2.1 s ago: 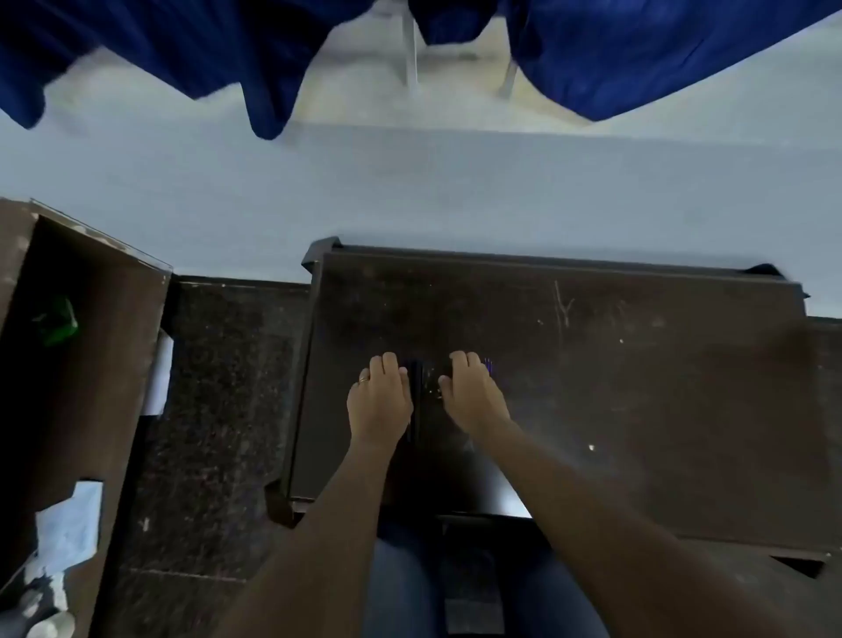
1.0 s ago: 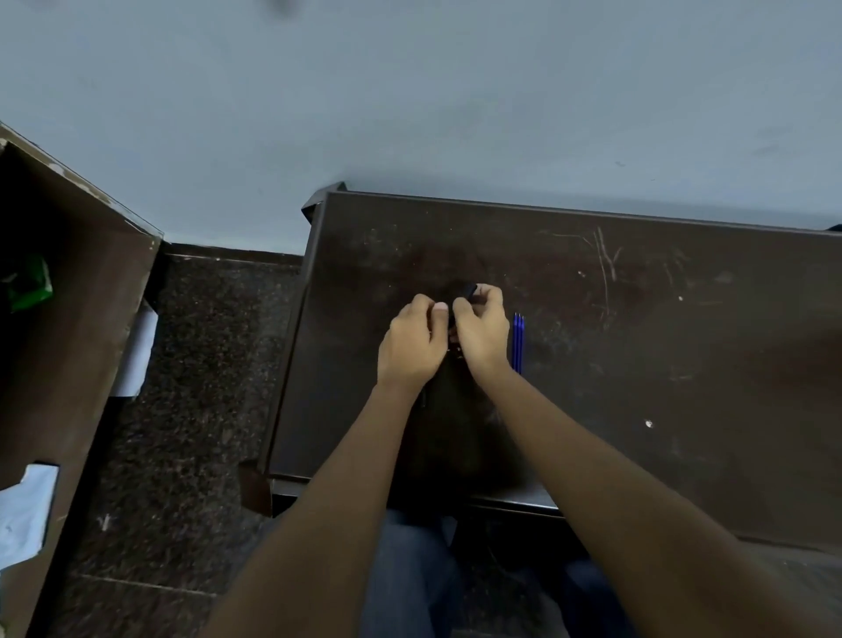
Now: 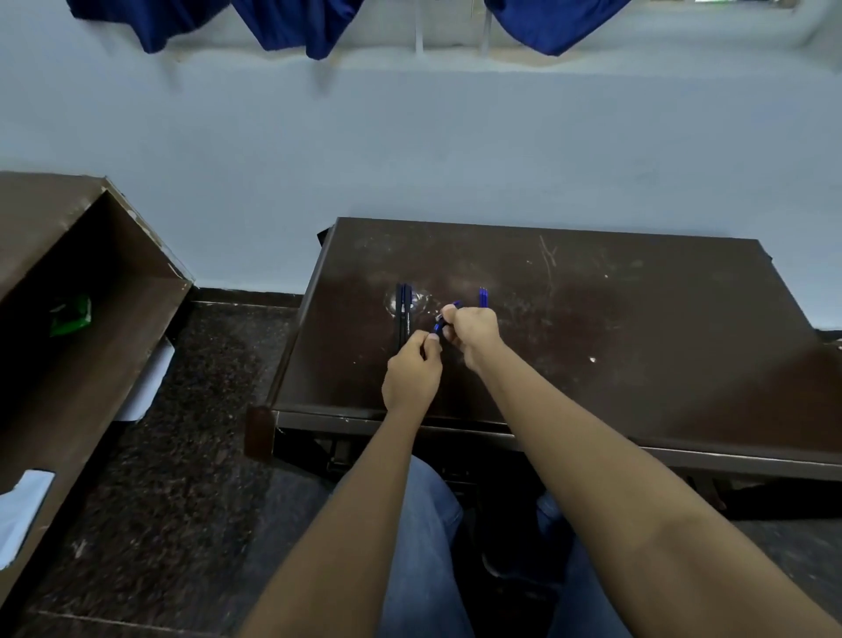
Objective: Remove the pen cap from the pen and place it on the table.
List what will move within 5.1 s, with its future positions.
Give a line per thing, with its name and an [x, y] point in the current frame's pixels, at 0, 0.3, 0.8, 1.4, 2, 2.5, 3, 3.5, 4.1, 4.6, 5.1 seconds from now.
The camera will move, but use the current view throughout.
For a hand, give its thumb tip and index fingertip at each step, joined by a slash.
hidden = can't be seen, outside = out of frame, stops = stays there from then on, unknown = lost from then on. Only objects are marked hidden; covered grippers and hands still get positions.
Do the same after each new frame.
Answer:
dark pen barrel: [433, 339] [403, 339] [407, 326] [418, 312] [421, 302] [423, 299] [414, 293] [416, 295] [395, 291] [404, 291] hidden
dark pen cap: [455, 306] [449, 309] hidden hidden hidden hidden [436, 335] stops
blue-tipped pen grip section: [439, 325] [405, 325] [409, 309] [426, 296] [425, 284] [428, 282] [416, 278] [421, 275] [424, 297] [428, 305] [433, 314]
blue ink cartridge: hidden hidden hidden hidden hidden hidden hidden hidden [399, 268] [404, 266] [417, 239]
left hand: [431, 336]/[439, 353] [402, 345]/[417, 347] [404, 329]/[419, 334] [421, 313]/[429, 326] [423, 308]/[438, 313] [424, 302]/[436, 313] [414, 296]/[428, 305] [414, 297]/[427, 297] [388, 291]/[400, 292] [400, 293]/[410, 294] [402, 285]/[412, 286]
right hand: [446, 318]/[440, 322] [440, 315]/[453, 316] [427, 308]/[436, 314] [421, 303]/[419, 305] [423, 293]/[419, 294] [424, 289]/[420, 293] [424, 287]/[412, 277] [425, 278]/[413, 270] [429, 300]/[425, 297] [411, 286]/[407, 286] [419, 233]/[414, 234]

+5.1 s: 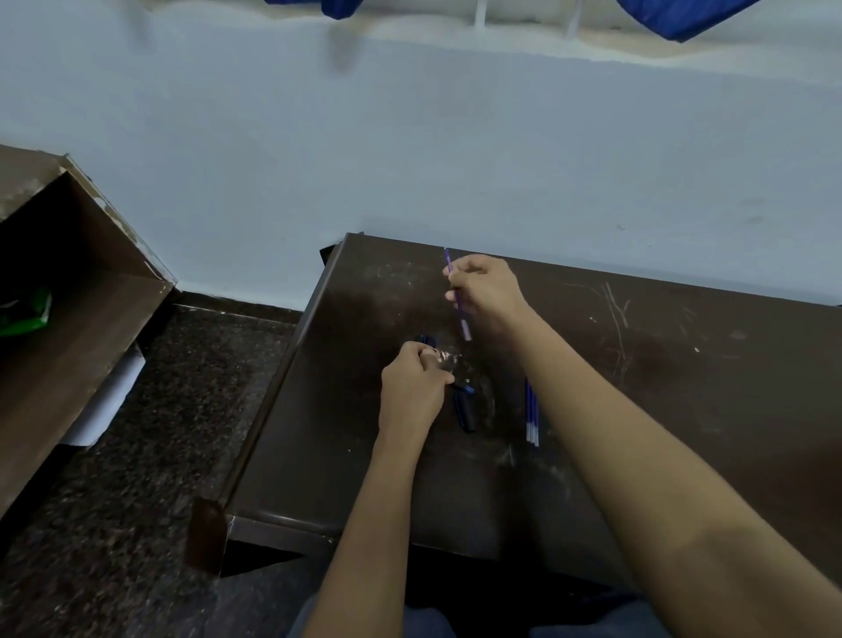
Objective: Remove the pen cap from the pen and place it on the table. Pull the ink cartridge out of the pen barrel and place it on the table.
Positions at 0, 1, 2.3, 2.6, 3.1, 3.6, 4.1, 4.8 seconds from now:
dark pen barrel: hidden hidden hidden hidden [476, 344] [459, 351] [443, 337] [440, 337]
blue-tipped pen grip section: [462, 388] [462, 388] [462, 388] [462, 388] [462, 388] [462, 388] [462, 388] [492, 335]
blue ink cartridge: [458, 295] [441, 307] [474, 322] stops
blue ink cartridge: [535, 410] hidden [556, 412] [572, 397] [574, 303] [537, 318] [474, 334] [468, 330]
left hand: [427, 351]/[441, 353] [432, 351]/[437, 350] [461, 369]/[465, 365] [475, 348]/[490, 362] [462, 340]/[484, 354] [451, 346]/[474, 362] [433, 335]/[456, 346] [430, 335]/[455, 344]
right hand: [455, 275]/[447, 275] [454, 305]/[446, 302] [533, 392]/[547, 394] [546, 382]/[550, 391] [548, 280]/[537, 283] [519, 300]/[506, 298] [469, 348]/[463, 345] [460, 347]/[458, 353]

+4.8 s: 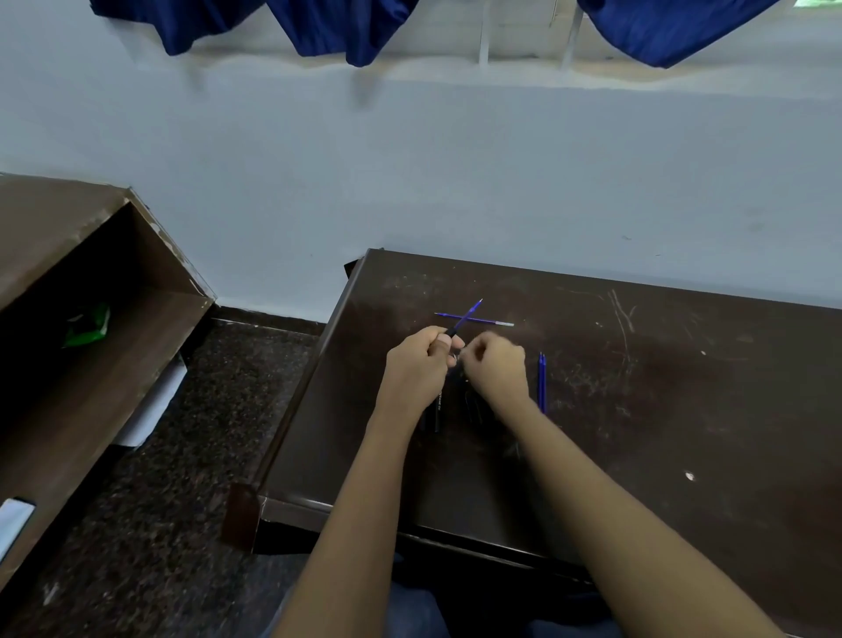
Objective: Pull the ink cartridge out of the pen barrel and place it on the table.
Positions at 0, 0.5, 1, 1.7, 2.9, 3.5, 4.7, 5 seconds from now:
dark pen barrel: [447, 335] [469, 331] [478, 331] [481, 332] [486, 335] [475, 331] [470, 335] [468, 335]
blue-tipped pen grip section: [494, 334] [516, 286] [539, 275] [543, 271] [511, 315] [493, 309] [489, 312] [487, 312]
blue ink cartridge: [462, 320] [480, 315] [492, 311] [500, 309] hidden hidden hidden hidden
left hand: [438, 333]/[461, 342] [465, 327]/[488, 340] [470, 329]/[492, 342] [473, 330]/[494, 344] [482, 328]/[489, 341] [476, 326]/[486, 347] [464, 324]/[480, 350] [466, 332]/[471, 345]
right hand: [469, 348]/[468, 354] [516, 286]/[507, 281] [533, 273]/[522, 267] [538, 269]/[533, 264] [509, 311]/[501, 312] [484, 307]/[479, 303] [481, 314]/[474, 309] [478, 312]/[471, 312]

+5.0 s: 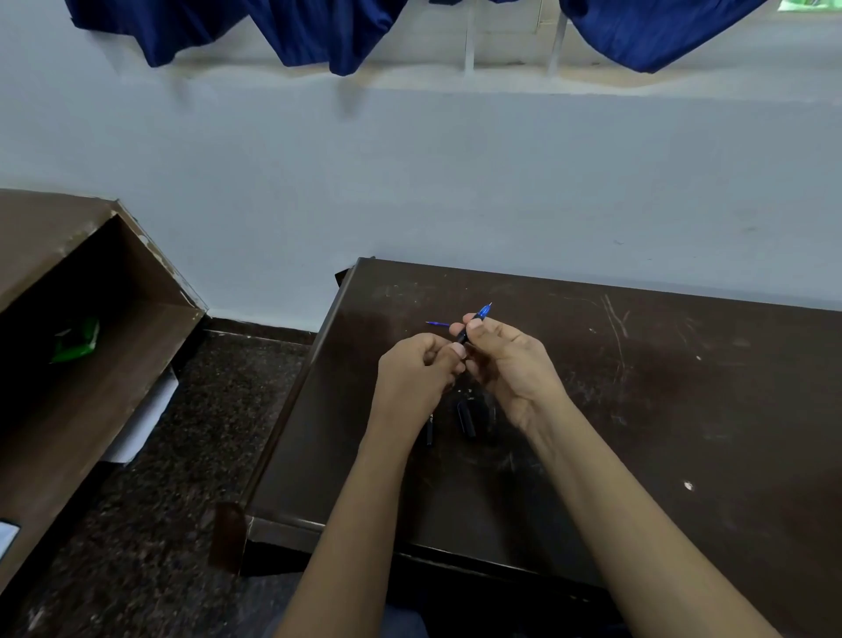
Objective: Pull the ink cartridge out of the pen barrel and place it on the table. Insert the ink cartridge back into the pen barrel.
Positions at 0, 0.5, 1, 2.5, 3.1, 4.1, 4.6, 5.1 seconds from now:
dark pen barrel: [457, 346] [425, 366] [408, 366] [429, 395] [478, 410] [478, 416] stops
dark pen cap: [466, 420] [465, 413] [464, 408] [462, 348] [487, 364] [485, 362] [495, 367] [495, 367]
blue-tipped pen grip section: [475, 322] [449, 340] [448, 341] hidden hidden hidden hidden hidden
dark pen barrel: [430, 428] [430, 428] [430, 428] [430, 428] [430, 428] [430, 428] [424, 396] [418, 392]
left hand: [455, 343]/[461, 356] [428, 355]/[429, 366] [426, 354]/[428, 363] [458, 391]/[454, 388] [444, 373]/[434, 368] [423, 367]/[425, 368] [410, 365]/[418, 360] [415, 346]/[424, 370]
right hand: [466, 322]/[459, 323] [452, 406]/[461, 377] [468, 423]/[465, 400] [446, 356]/[465, 328] [487, 377]/[483, 366] [473, 359]/[479, 345] [431, 392]/[444, 386] [429, 381]/[431, 386]

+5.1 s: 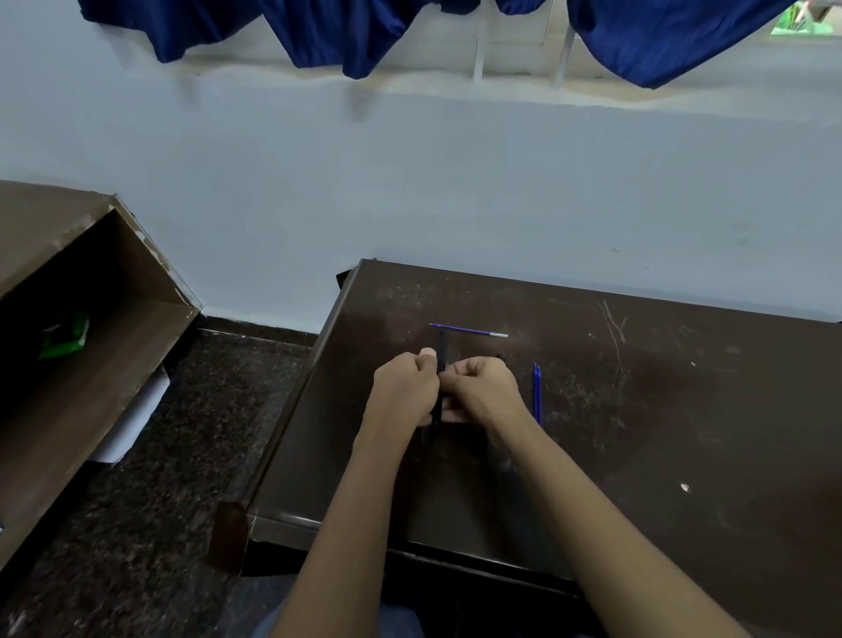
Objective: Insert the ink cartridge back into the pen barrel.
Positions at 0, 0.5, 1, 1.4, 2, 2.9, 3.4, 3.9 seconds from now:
dark pen barrel: [438, 388] [463, 378] [463, 369] [463, 375] [418, 366] [449, 378] [471, 371] [484, 364]
dark pen cap: [442, 345] [473, 367] [477, 362] [481, 357] [459, 418] [458, 436] stops
blue-tipped pen grip section: hidden hidden hidden hidden [427, 344] [464, 358] [477, 356] [490, 343]
left hand: [425, 345]/[432, 370] [453, 374]/[464, 390] [463, 365]/[460, 389] [466, 366]/[467, 391] [421, 350]/[433, 356] [453, 375]/[457, 390] [461, 376]/[467, 383] [473, 349]/[472, 372]
right hand: [437, 381]/[437, 386] [469, 341]/[474, 376] [464, 345]/[458, 362] [493, 336]/[476, 345] [458, 415]/[456, 406] [453, 353]/[453, 361] [467, 359]/[467, 364] [470, 335]/[479, 355]

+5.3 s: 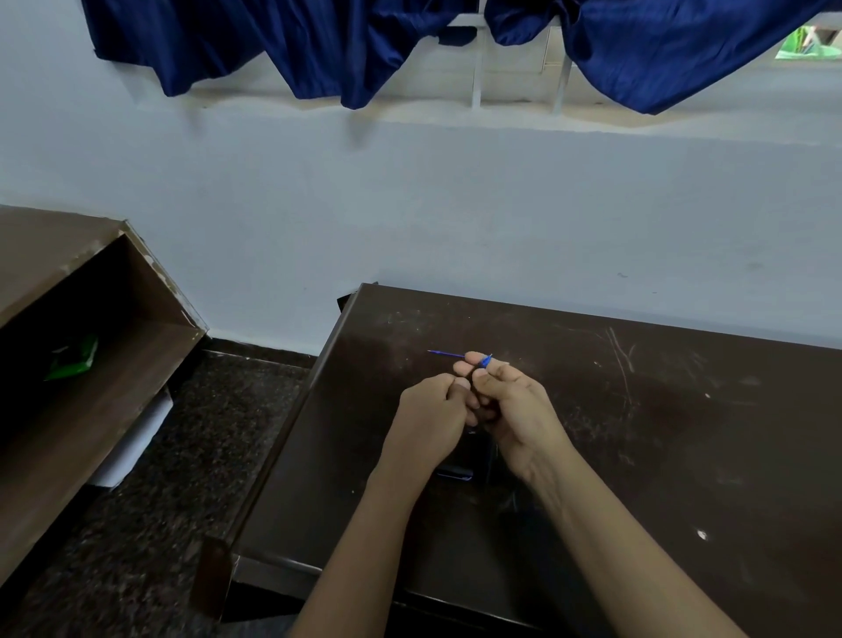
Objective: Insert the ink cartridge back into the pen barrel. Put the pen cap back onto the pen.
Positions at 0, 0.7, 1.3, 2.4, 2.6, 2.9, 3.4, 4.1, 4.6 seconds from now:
dark pen barrel: [467, 383] [461, 387] [462, 396] [432, 383] [433, 384] [441, 385] hidden hidden hidden
blue-tipped pen grip section: [480, 367] [471, 375] [476, 382] [444, 451] [443, 459] stops
blue ink cartridge: hidden hidden hidden [449, 366] [451, 365] [457, 369] [467, 342] [451, 352] [447, 352]
left hand: [459, 377]/[475, 398] [452, 383]/[466, 404] [457, 385]/[464, 402] [416, 378]/[436, 394] [420, 378]/[438, 394] [433, 385]/[448, 393] [425, 386]/[442, 395] [430, 398]/[442, 396] [428, 395]/[445, 397]
right hand: [470, 375]/[459, 361] [470, 377]/[457, 359] [455, 378]/[452, 379] [459, 448]/[449, 438] [458, 450]/[446, 442] [448, 387]/[434, 388] [477, 357]/[462, 353] [454, 357]/[456, 345] [466, 354]/[449, 351]

